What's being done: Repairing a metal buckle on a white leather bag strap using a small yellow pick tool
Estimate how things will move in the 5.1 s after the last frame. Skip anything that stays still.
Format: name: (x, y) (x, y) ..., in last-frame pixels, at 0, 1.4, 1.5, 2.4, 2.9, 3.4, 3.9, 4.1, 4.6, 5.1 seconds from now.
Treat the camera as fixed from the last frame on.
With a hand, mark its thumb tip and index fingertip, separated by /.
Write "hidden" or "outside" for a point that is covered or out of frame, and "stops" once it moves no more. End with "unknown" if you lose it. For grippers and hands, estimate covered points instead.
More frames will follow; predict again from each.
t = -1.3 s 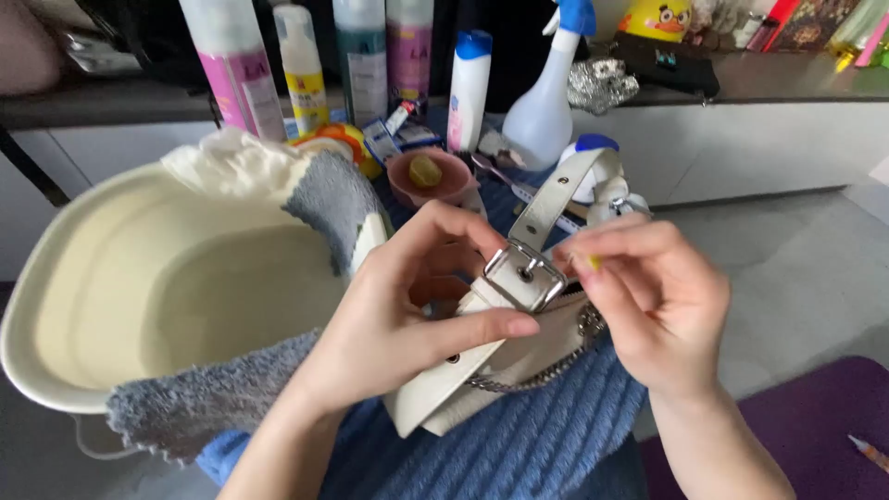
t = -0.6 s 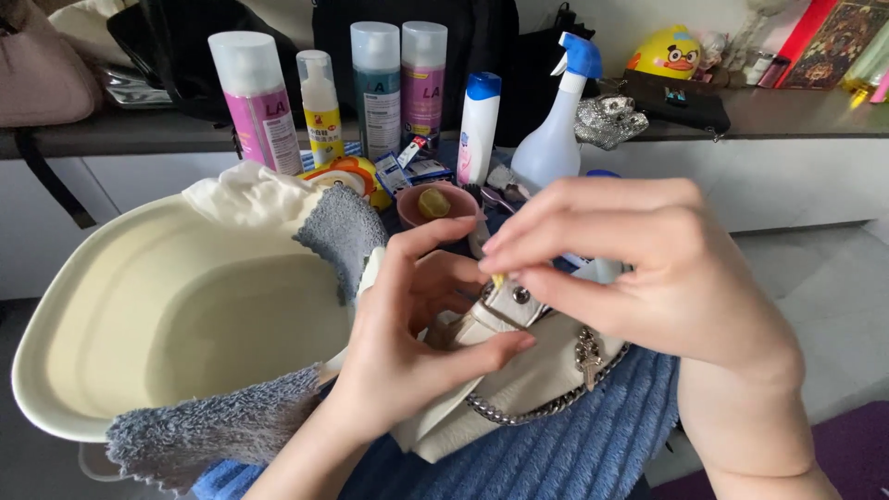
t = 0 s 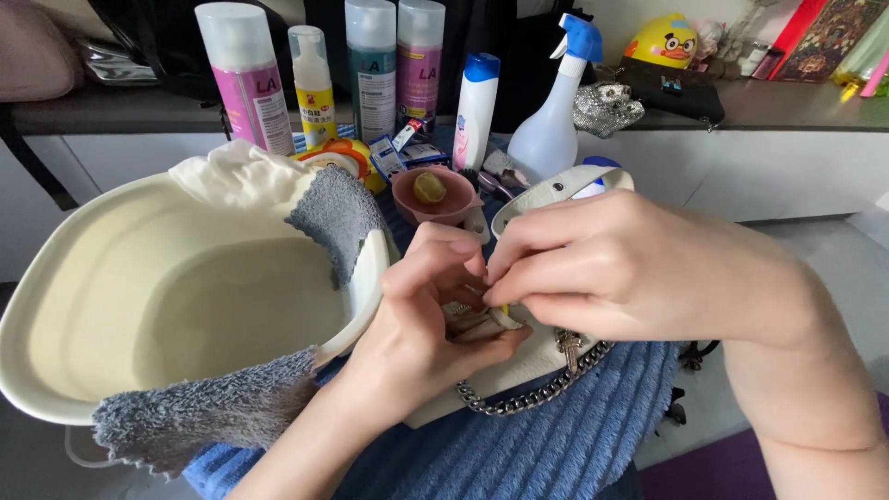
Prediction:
white leather bag with buckled strap: (531, 347) (532, 340) (533, 329) (532, 329) (532, 333) (510, 338) (509, 341) (505, 341) (508, 338) (513, 336)
small yellow pick piece: (503, 308) (527, 284) (529, 282) (534, 272) (523, 276) (513, 292) (505, 313) (507, 310) (526, 308) (519, 286)
left hand: (521, 328)/(464, 265) (518, 332)/(474, 254) (517, 333)/(470, 247) (519, 323)/(478, 252) (516, 319)/(472, 239) (490, 278)/(490, 251) (490, 275)/(494, 260) (492, 277)/(494, 256) (497, 280)/(496, 264) (489, 273)/(509, 261)
right hand: (514, 301)/(494, 298) (509, 294)/(505, 284) (526, 282)/(522, 272) (535, 294)/(526, 261) (527, 287)/(527, 265) (518, 307)/(532, 295) (507, 329)/(518, 317) (506, 327)/(521, 312) (526, 322)/(543, 304) (526, 288)/(525, 287)

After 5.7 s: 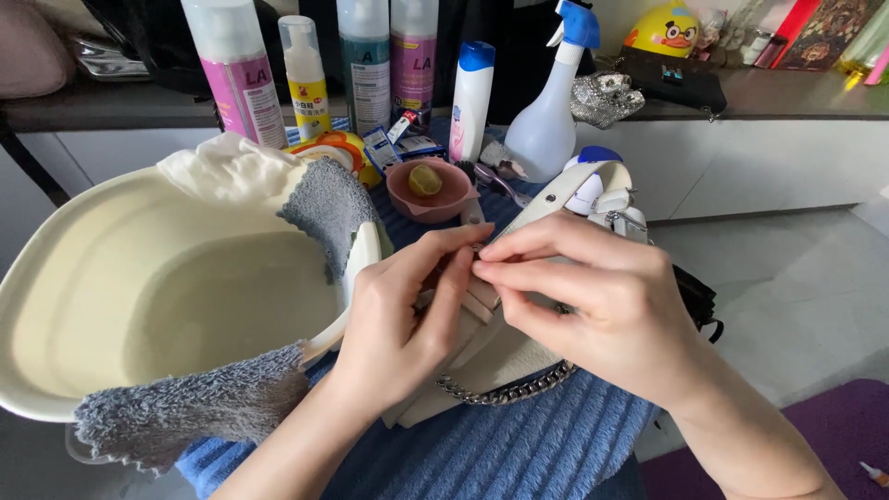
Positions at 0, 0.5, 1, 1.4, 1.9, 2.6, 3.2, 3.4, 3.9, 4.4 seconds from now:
white leather bag with buckled strap: (493, 333) (505, 317) (526, 303) (534, 293) (546, 286) (539, 267) (534, 272) stops
small yellow pick piece: hidden hidden (548, 224) (569, 189) (571, 206) (531, 187) (522, 175) (518, 185) stops
left hand: (466, 255)/(489, 233) (463, 263)/(488, 236) (455, 286)/(476, 248) (575, 228)/(552, 173) (554, 249)/(559, 180) (524, 218)/(534, 162) (518, 213)/(522, 153) (519, 213)/(518, 155) (518, 218)/(514, 153) (514, 231)/(511, 158)
right hand: (490, 275)/(478, 269) (512, 251)/(505, 250) (566, 224)/(558, 213) (588, 202)/(583, 187) (583, 207)/(587, 204) (554, 216)/(556, 198) (535, 207)/(534, 191) (530, 214)/(531, 201) (538, 214)/(540, 199) (538, 211)/(543, 205)

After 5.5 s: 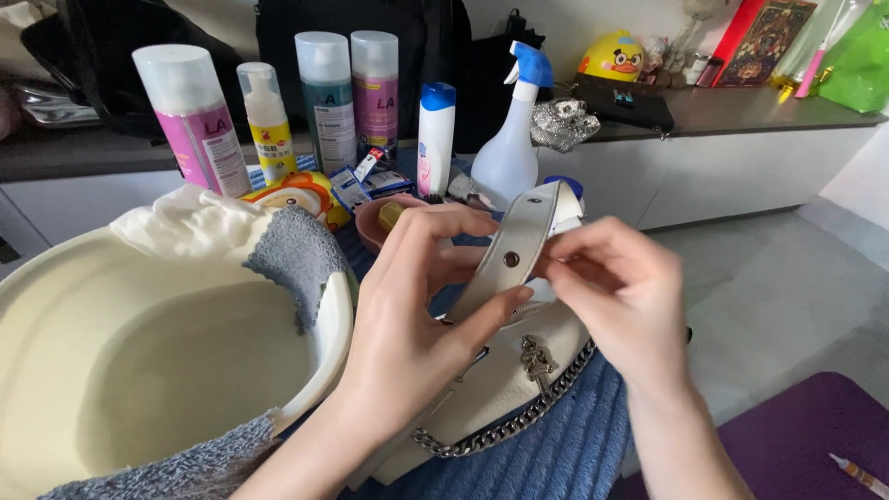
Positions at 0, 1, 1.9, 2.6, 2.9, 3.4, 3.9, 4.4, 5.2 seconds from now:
white leather bag with buckled strap: (503, 333) (501, 336) (507, 343) (513, 357) (521, 352) (506, 353) (502, 357) (500, 356) (503, 338)
small yellow pick piece: hidden hidden hidden hidden hidden (517, 280) (511, 279) (503, 283) (573, 249)
left hand: (520, 292)/(489, 234) (525, 293)/(492, 244) (531, 291)/(518, 263) (542, 308)/(530, 265) (510, 305)/(509, 260) (497, 277)/(512, 280) (493, 276)/(511, 279) (490, 275)/(508, 282) (500, 278)/(499, 262)
right hand: (544, 266)/(552, 259) (511, 281)/(496, 270) (534, 272)/(521, 250) (538, 282)/(531, 262) (534, 276)/(535, 276) (528, 279)/(527, 271) (520, 293)/(563, 282) (514, 301)/(542, 287) (573, 256)/(607, 242)

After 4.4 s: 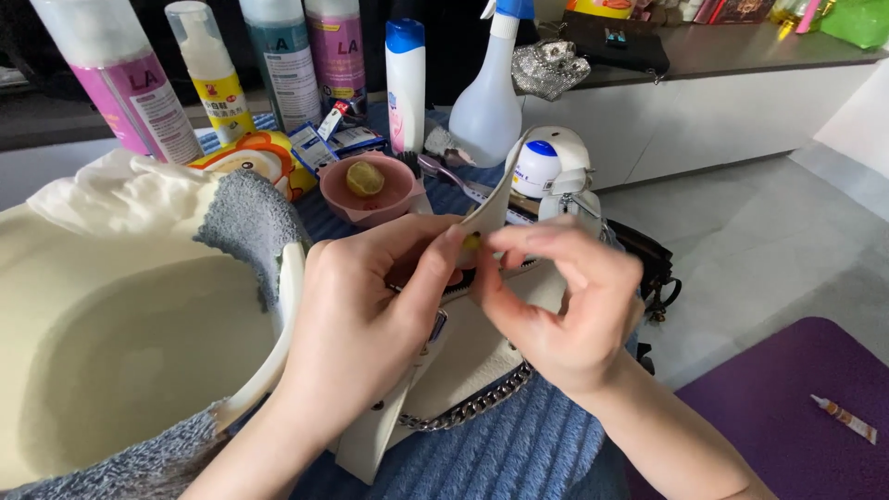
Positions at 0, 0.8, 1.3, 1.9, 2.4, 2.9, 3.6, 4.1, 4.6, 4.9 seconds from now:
white leather bag with buckled strap: (467, 326) (470, 306) (471, 298) (474, 300) (470, 303) (476, 311) stops
small yellow pick piece: (471, 243) (550, 200) (530, 183) (512, 219) (509, 215) (482, 223) (477, 216) (471, 218) stops
left hand: (451, 234)/(475, 242) (465, 238)/(465, 219) (435, 277)/(457, 193) (490, 267)/(434, 203) (471, 244)/(449, 255) (472, 259)/(460, 258) (472, 253)/(459, 258) (467, 251)/(459, 249) (474, 258)/(463, 252) (470, 258)/(460, 252)
right hand: (485, 263)/(514, 246) (551, 209)/(588, 191) (535, 196)/(527, 178) (513, 226)/(499, 212) (515, 214)/(506, 207) (499, 223)/(500, 223) (501, 223)/(498, 220) (495, 238)/(484, 227) stops

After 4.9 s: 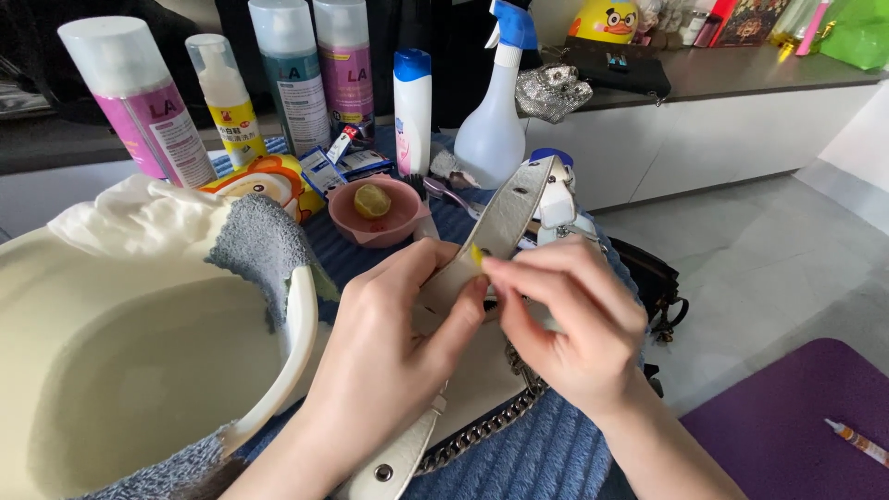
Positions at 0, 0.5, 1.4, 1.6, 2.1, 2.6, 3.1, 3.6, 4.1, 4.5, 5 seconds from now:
small yellow pick piece: (476, 254) (480, 255) (482, 255) (480, 259) (481, 261) (479, 260) (486, 249) (527, 262) (529, 263) (496, 259) (486, 265)
left hand: (478, 289)/(467, 282) (479, 288)/(469, 284) (481, 290)/(471, 285) (480, 290)/(469, 285) (478, 293)/(471, 284) (484, 290)/(471, 290) (486, 309)/(472, 281) (494, 305)/(470, 247) (462, 270)/(449, 231) (457, 259)/(444, 304) (457, 252)/(448, 312)
right hand: (504, 271)/(492, 258) (508, 274)/(493, 260) (509, 270)/(498, 259) (506, 277)/(495, 264) (510, 281)/(495, 268) (506, 271)/(497, 261) (516, 259)/(502, 249) (556, 264)/(545, 261) (551, 254)/(538, 254) (511, 268)/(512, 260) (505, 276)/(506, 272)

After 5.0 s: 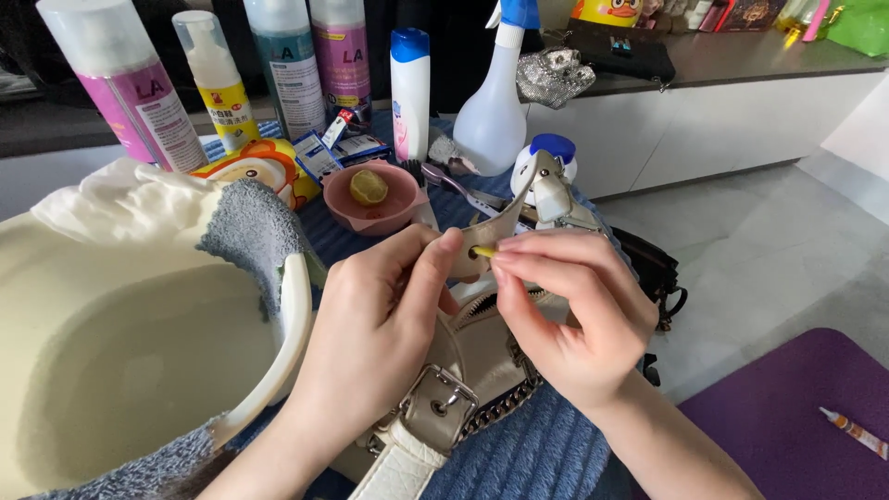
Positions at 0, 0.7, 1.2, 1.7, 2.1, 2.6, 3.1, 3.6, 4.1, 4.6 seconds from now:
left hand: (453, 238)/(444, 299) (452, 237)/(440, 299) (456, 241)/(461, 291) (460, 244)/(461, 291) (455, 243)/(463, 291) (457, 241)/(465, 292) (460, 244)/(464, 291) (458, 243)/(460, 295) stops
right hand: (503, 263)/(505, 258) (491, 277)/(481, 265) (504, 255)/(490, 251) (494, 273)/(482, 260) (496, 274)/(484, 262) (510, 258)/(496, 255) (497, 270)/(484, 261) (508, 265)/(496, 263) (498, 269)/(484, 263) (504, 272)/(496, 266)

